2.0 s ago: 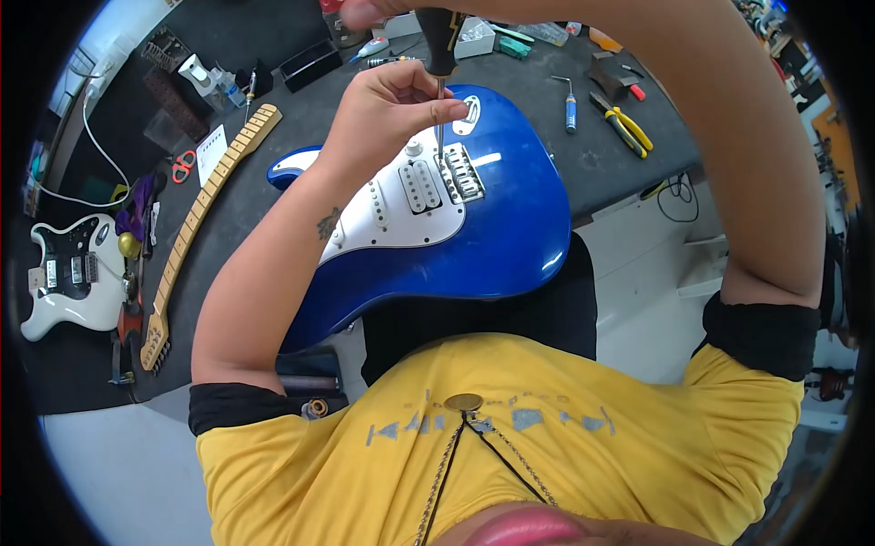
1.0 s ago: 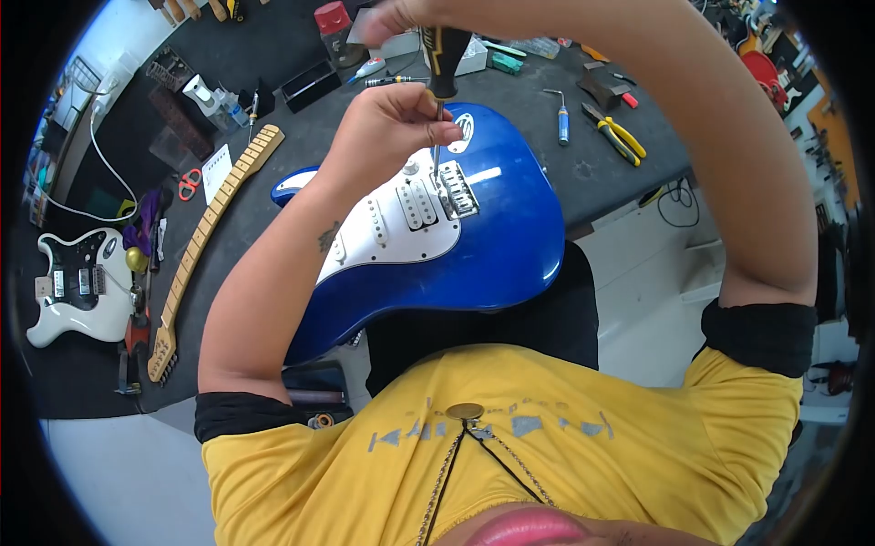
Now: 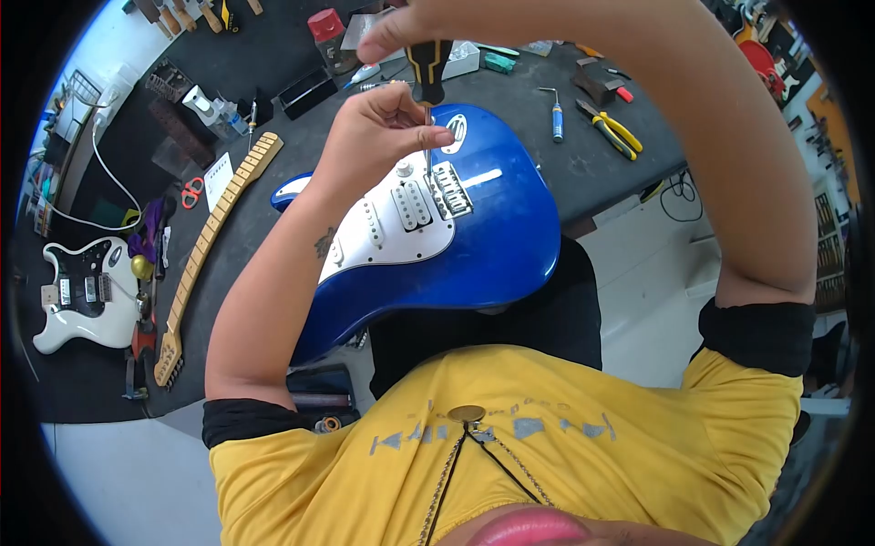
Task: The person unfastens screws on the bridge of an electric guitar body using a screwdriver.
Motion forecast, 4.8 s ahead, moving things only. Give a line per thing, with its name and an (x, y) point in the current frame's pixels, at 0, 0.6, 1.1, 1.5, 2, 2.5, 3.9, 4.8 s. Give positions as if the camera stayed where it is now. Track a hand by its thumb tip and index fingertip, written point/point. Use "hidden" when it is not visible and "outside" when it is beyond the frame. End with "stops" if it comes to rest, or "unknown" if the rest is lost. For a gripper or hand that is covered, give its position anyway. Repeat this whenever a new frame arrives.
black and yellow screwdriver: (431, 87) (421, 86) (426, 87) (426, 81) (411, 72) (416, 80) (433, 72) (405, 88)
left hand: (441, 133)/(439, 120) (446, 140)/(432, 134) (442, 137)/(433, 126) (445, 139)/(436, 133) (438, 147)/(431, 133) (429, 186)/(436, 169) (437, 166)/(444, 141) (428, 165)/(431, 156)
right hand: (436, 43)/(459, 18) (431, 78)/(415, 29) (440, 71)/(424, 20) (428, 58)/outside (426, 128)/(433, 103) (429, 131)/(422, 107) (418, 130)/(432, 118) outside

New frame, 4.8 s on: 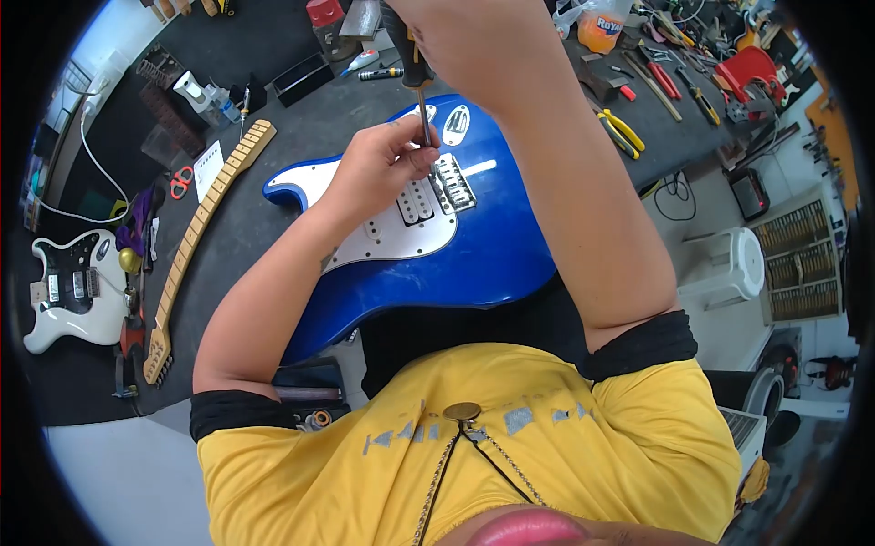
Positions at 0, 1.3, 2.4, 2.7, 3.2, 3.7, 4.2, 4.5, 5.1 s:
black and yellow screwdriver: (416, 74) (422, 83) (426, 74) (423, 81) (437, 81) (438, 84) (441, 86) (439, 85) (435, 81)
left hand: (431, 157)/(435, 148) (451, 132)/(426, 135) (441, 118)/(453, 111) (448, 121)/(444, 113) (447, 129)/(447, 124) (454, 125)/(452, 117) (464, 124)/(454, 118) (449, 119)/(452, 108) (448, 116)/(455, 109)
right hand: outside (445, 19)/(478, 8) (450, 13)/(498, 14) (455, 27)/(447, 18) (416, 14)/outside (404, 16)/outside (435, 25)/(465, 13) (442, 44)/(466, 16) (417, 10)/outside

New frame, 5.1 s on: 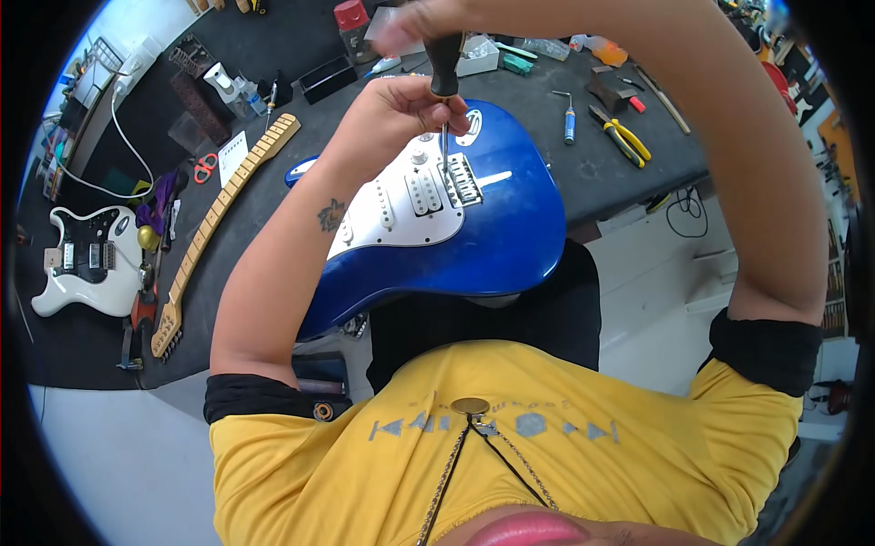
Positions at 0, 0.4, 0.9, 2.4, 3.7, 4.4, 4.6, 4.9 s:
black and yellow screwdriver: (444, 82) (439, 86) (449, 70) (433, 83) (446, 82) (451, 85) (462, 83) (514, 73)
left hand: (457, 114)/(464, 109) (451, 114)/(456, 89) (473, 94)/(458, 38) (469, 100)/(472, 40) (457, 127)/(462, 112) (461, 128)/(456, 116) (454, 142)/(452, 129) (444, 172)/(449, 164)
right hand: (427, 21)/(479, 8) (490, 17)/(443, 18) (455, 18)/(472, 9) (480, 32)/(451, 2) (449, 62)/(424, 29) (472, 51)/(457, 24) (502, 49)/(477, 37) (573, 46)/(569, 35)

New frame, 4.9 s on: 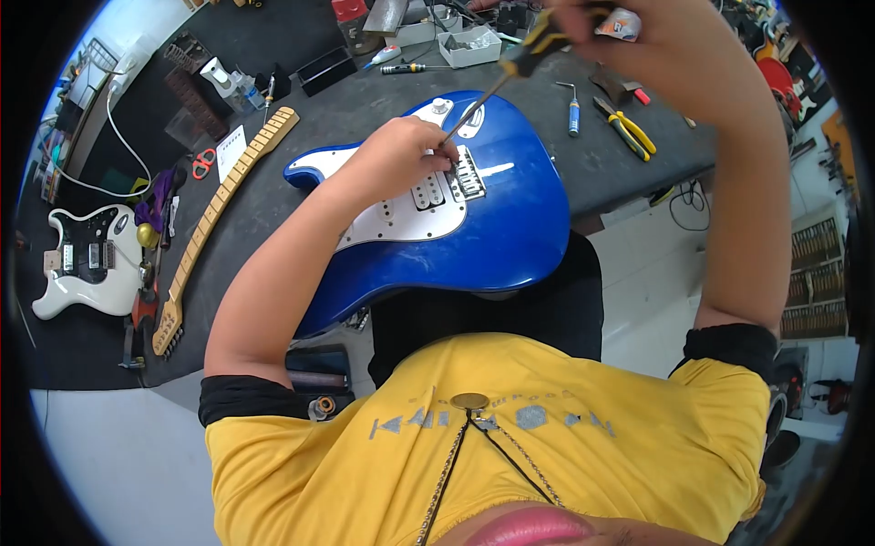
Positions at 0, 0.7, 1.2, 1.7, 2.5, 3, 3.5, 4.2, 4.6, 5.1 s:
black and yellow screwdriver: (520, 64) (729, 203) (599, 75) (432, 70) (430, 77) (444, 75) (430, 87) (426, 88) (424, 85) (437, 82)
left hand: (446, 165)/(451, 156) (308, 61)/(307, 50) (496, 161)/(519, 135) (445, 129)/(452, 128) (449, 134)/(451, 134) (456, 125)/(467, 118) (447, 116)/(460, 90) (424, 74)/(452, 23) (453, 85)/(459, 22) (462, 91)/(469, 26)
right hand: (582, 37)/(579, 25) (768, 216)/(762, 194) (597, 18)/outside outside outside outside/(409, 24) (409, 32)/(449, 0) (452, 44)/(432, 14) (472, 25)/(462, 2) (457, 20)/(474, 12)

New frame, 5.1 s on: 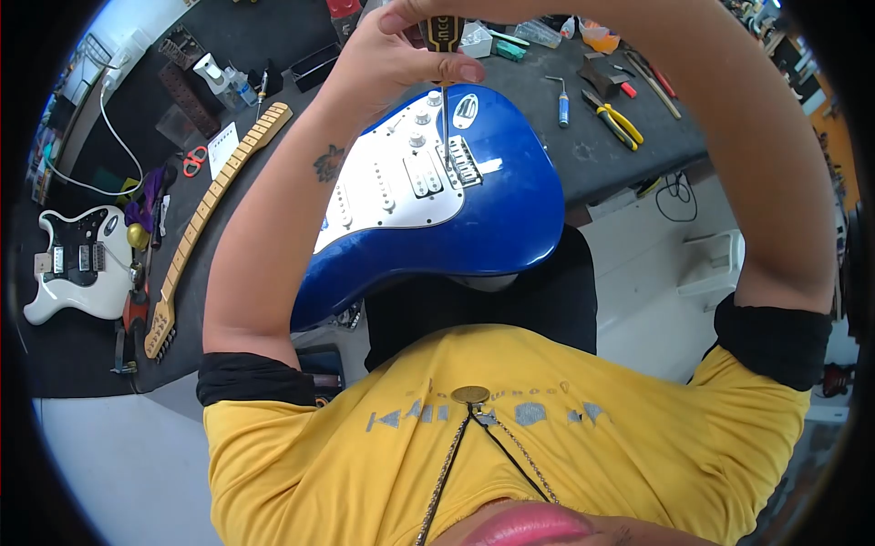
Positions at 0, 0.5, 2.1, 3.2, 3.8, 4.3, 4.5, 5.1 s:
right hand: (467, 11)/(481, 4) outside outside unknown

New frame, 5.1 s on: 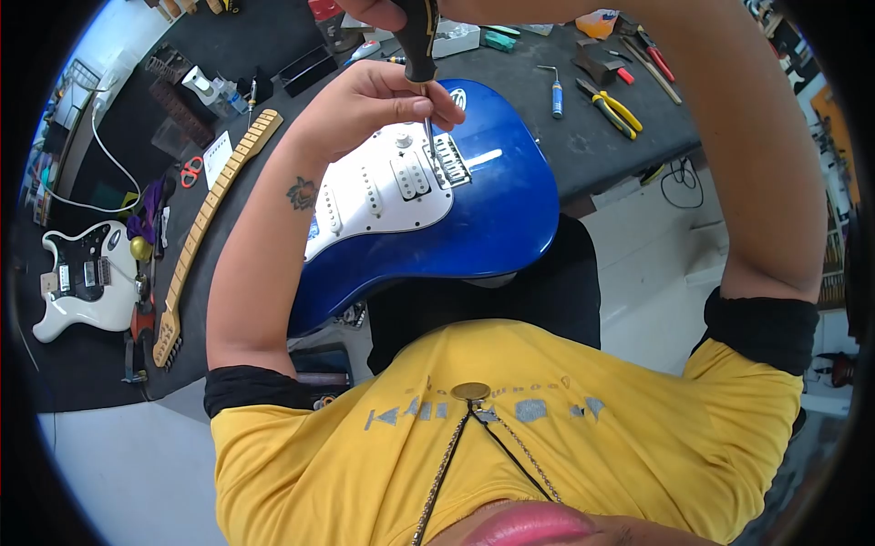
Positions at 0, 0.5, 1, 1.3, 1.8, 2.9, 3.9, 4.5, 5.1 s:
black and yellow screwdriver: (420, 70) (429, 66) outside (709, 109) (734, 202) (413, 74) (431, 85) (428, 68) (419, 67)
left hand: (433, 113)/(450, 89) (437, 153)/(440, 130) (436, 163)/(430, 150) (397, 97)/(390, 92) (273, 39)/(272, 35) (426, 136)/(438, 131) (447, 115)/(453, 111) (439, 78)/(448, 10) (452, 82)/(464, 30)
right hand: (434, 26)/(432, 9) (484, 19)/(459, 19) (675, 8)/outside (753, 154)/(766, 132) (784, 196)/(777, 167) (348, 26)/outside (385, 12)/outside (407, 5)/outside (456, 6)/outside

